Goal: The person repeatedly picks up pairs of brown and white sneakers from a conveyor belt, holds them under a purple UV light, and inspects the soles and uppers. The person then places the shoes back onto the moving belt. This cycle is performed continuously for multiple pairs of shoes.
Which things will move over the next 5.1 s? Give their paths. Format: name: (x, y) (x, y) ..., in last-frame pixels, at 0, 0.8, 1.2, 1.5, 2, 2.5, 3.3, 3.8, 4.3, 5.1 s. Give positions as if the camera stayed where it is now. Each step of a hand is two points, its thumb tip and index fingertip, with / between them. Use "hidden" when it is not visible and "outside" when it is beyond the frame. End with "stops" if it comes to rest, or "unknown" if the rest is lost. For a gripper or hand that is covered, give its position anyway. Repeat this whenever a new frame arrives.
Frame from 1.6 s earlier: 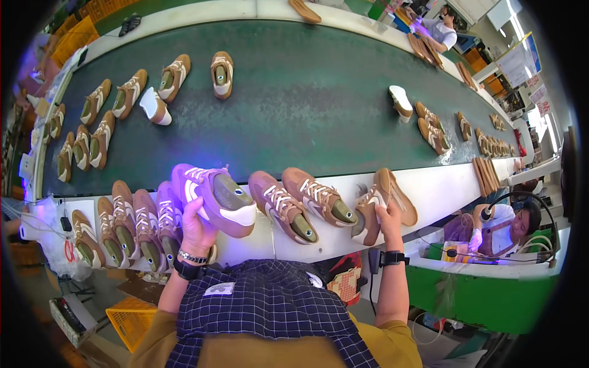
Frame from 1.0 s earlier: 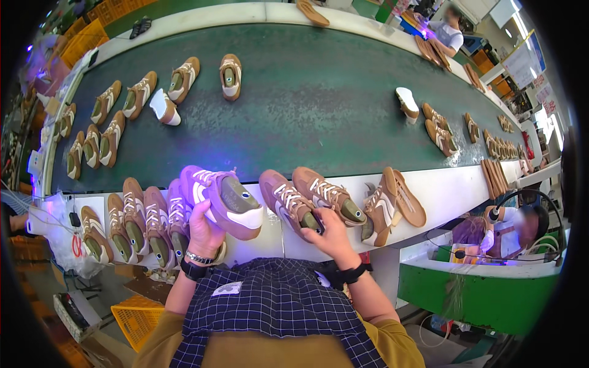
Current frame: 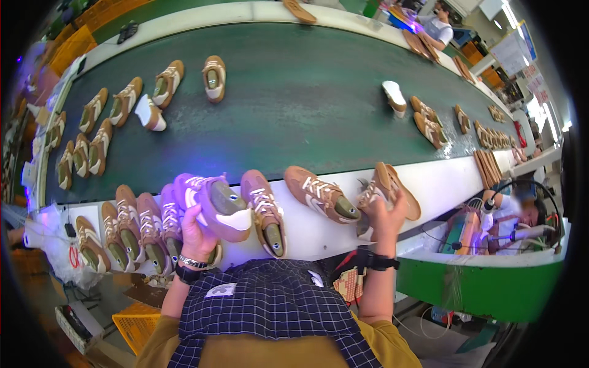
brown and white sneaker: (225, 209) (233, 215) (244, 209) stops
brown and white sneaker: (374, 198) (373, 202) (377, 200) (377, 200) (376, 201) (380, 200) (390, 190) (315, 187) (312, 188) (317, 191)
brown and white sneaker: hidden (195, 208) (195, 208) (210, 219) (207, 228) (206, 223) (200, 203) (208, 198) stops
right hand: (376, 199)/(391, 190) (375, 207)/(376, 199) (375, 207)/(377, 196) (376, 207)/(379, 194) (375, 207)/(378, 196) (381, 201)/(380, 195) (402, 196)/(394, 181) (327, 193)/(319, 178) (322, 192)/(313, 180) (321, 198)/(314, 183)

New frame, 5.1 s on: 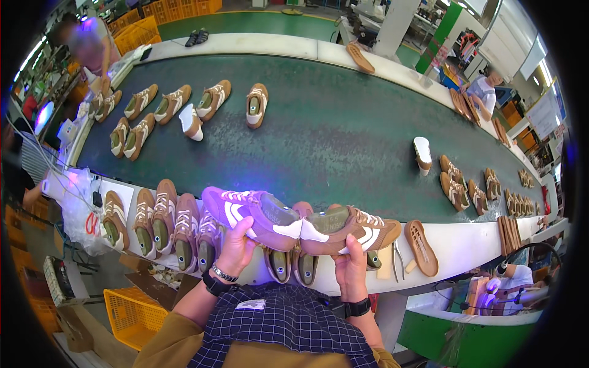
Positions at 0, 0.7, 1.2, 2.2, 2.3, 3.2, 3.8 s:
brown and white sneaker: (348, 231) (339, 240) (312, 109) (298, 108) stops
brown and white sneaker: (253, 216) (227, 141) (215, 143) stops
brown and white sneaker: (422, 155) (422, 155) (422, 155) (409, 147) (410, 147) (356, 211) (339, 226)
left hand: (248, 218)/(254, 208) (223, 164)/(224, 164) (252, 222)/(253, 215) (251, 246)/(249, 242) (252, 246)/(250, 242) (321, 198)/(337, 201) (307, 197)/(330, 205)
right hand: (352, 237)/(348, 223) (356, 240)/(341, 233) (335, 117)/(321, 115) (399, 156)/(418, 161) (399, 157)/(418, 162) (380, 224)/(377, 209) (365, 237)/(361, 229)

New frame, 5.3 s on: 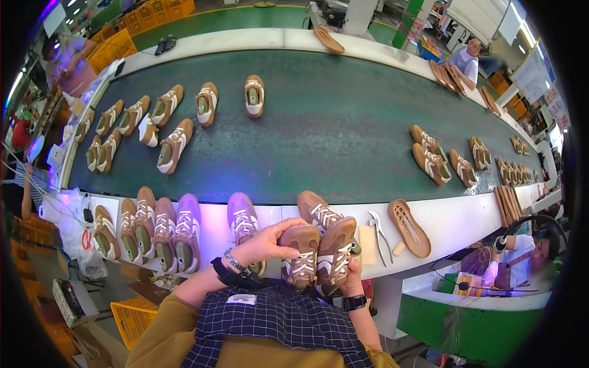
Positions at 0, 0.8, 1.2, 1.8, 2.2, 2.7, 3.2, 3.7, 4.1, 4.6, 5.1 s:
brown and white sneaker: (335, 255) (323, 233) (312, 230) (333, 209) (330, 211) (331, 213) (339, 212) (320, 227) (305, 158) (289, 95) (289, 95)
brown and white sneaker: (300, 256) (280, 223) (261, 225) (238, 203) (239, 204) (241, 206) (238, 208) (220, 143) stops
left hand: (299, 256)/(307, 223) (260, 232)/(285, 218) (240, 230)/(266, 216) (228, 202)/(235, 192) unknown
right hand: (351, 259)/(335, 245) (348, 242)/(323, 228) (325, 240)/(306, 223) (333, 215)/(329, 201) (328, 214)/(323, 204) (326, 216)/(324, 206) (328, 220)/(333, 203) (333, 229)/(319, 221) (328, 150)/(312, 144) (343, 156)/(342, 156) (429, 178)/(446, 171)

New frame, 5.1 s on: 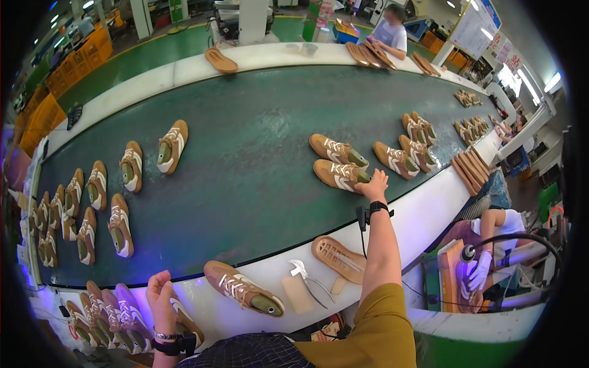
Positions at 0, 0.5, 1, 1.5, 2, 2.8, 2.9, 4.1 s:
brown and white sneaker: (341, 176) (330, 184) (212, 247) (197, 272) (177, 302) (156, 323) (152, 326) (144, 305)
brown and white sneaker: (338, 151) (338, 151) (338, 151) (335, 159) (284, 222) (184, 314) (181, 317) (228, 285)
left hand: (168, 284)/(168, 276) (214, 263)/(216, 256) (192, 260)/(209, 248) (184, 285)/(202, 275) (172, 311)/(199, 288) (151, 320)/(172, 307) (148, 322)/(167, 311) (145, 300)/(149, 285)
right hand: (356, 187)/(377, 170) (333, 203)/(339, 200) (299, 195)/(298, 169) (336, 175)/(345, 161) (310, 239)/(289, 224) (210, 351)/(200, 298) (202, 356)/(203, 298) (230, 292)/(233, 271)

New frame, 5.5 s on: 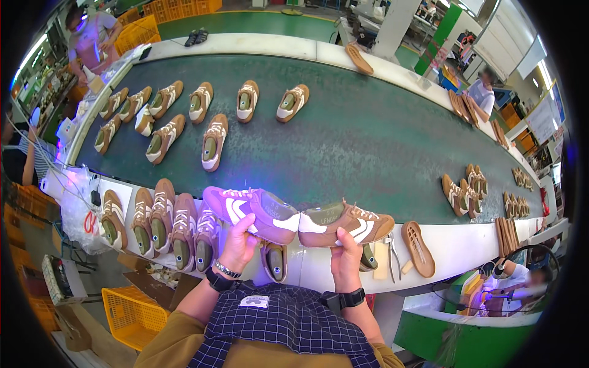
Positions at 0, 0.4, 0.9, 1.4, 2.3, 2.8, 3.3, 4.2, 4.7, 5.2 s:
brown and white sneaker: (273, 258) (273, 258) (273, 258) (273, 258) (275, 240) (299, 249) (277, 229) (259, 198) (258, 206) (258, 206)
brown and white sneaker: (252, 213) (252, 213) (241, 230) (238, 239) (236, 225) stops
brown and white sneaker: (344, 224) (338, 219) (329, 246) (324, 259) (323, 260) (328, 267) (338, 242) (354, 212) (347, 219) (346, 219)
left hand: (251, 215)/(254, 206) (247, 212)/(253, 203) (228, 224)/(245, 217) (224, 233)/(242, 231) (281, 211)/(273, 208) (297, 249)/(297, 234) (266, 230)/(291, 229) (249, 197)/(258, 184) (255, 206)/(260, 197) (257, 206)/(262, 198)
right hand: (343, 230)/(347, 217) (342, 223)/(342, 211) (346, 244)/(327, 239) (339, 255)/(321, 253) (336, 259)/(320, 257) (342, 265)/(318, 265) (355, 248)/(316, 248) (363, 219)/(355, 202) (350, 222)/(343, 212) (349, 221)/(341, 212)

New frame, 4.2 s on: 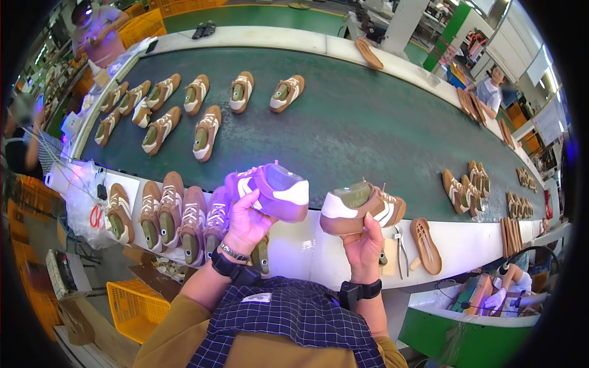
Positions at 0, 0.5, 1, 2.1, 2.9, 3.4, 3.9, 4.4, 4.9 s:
brown and white sneaker: (268, 192) (273, 200) (275, 198) (270, 192) (297, 194) (284, 199) (287, 204) (295, 208) (317, 208)
brown and white sneaker: (362, 208) (354, 215) (353, 215) (356, 217) (342, 216) (326, 252) hidden hidden hidden
left hand: (258, 192)/(266, 178) (263, 200)/(268, 191) (265, 200)/(270, 192) (264, 203)/(268, 194) (282, 215)/(290, 201) (273, 208)/(277, 199) (283, 216)/(287, 202) (281, 214)/(287, 206) (275, 211)/(283, 207)
right hand: (370, 216)/(363, 198) (357, 218)/(350, 207) (356, 217)/(348, 207) (354, 222)/(348, 210) (357, 224)/(336, 215) (331, 245)/(337, 223) (307, 263)/(309, 225) (310, 251)/(321, 223) (305, 246)/(315, 226)

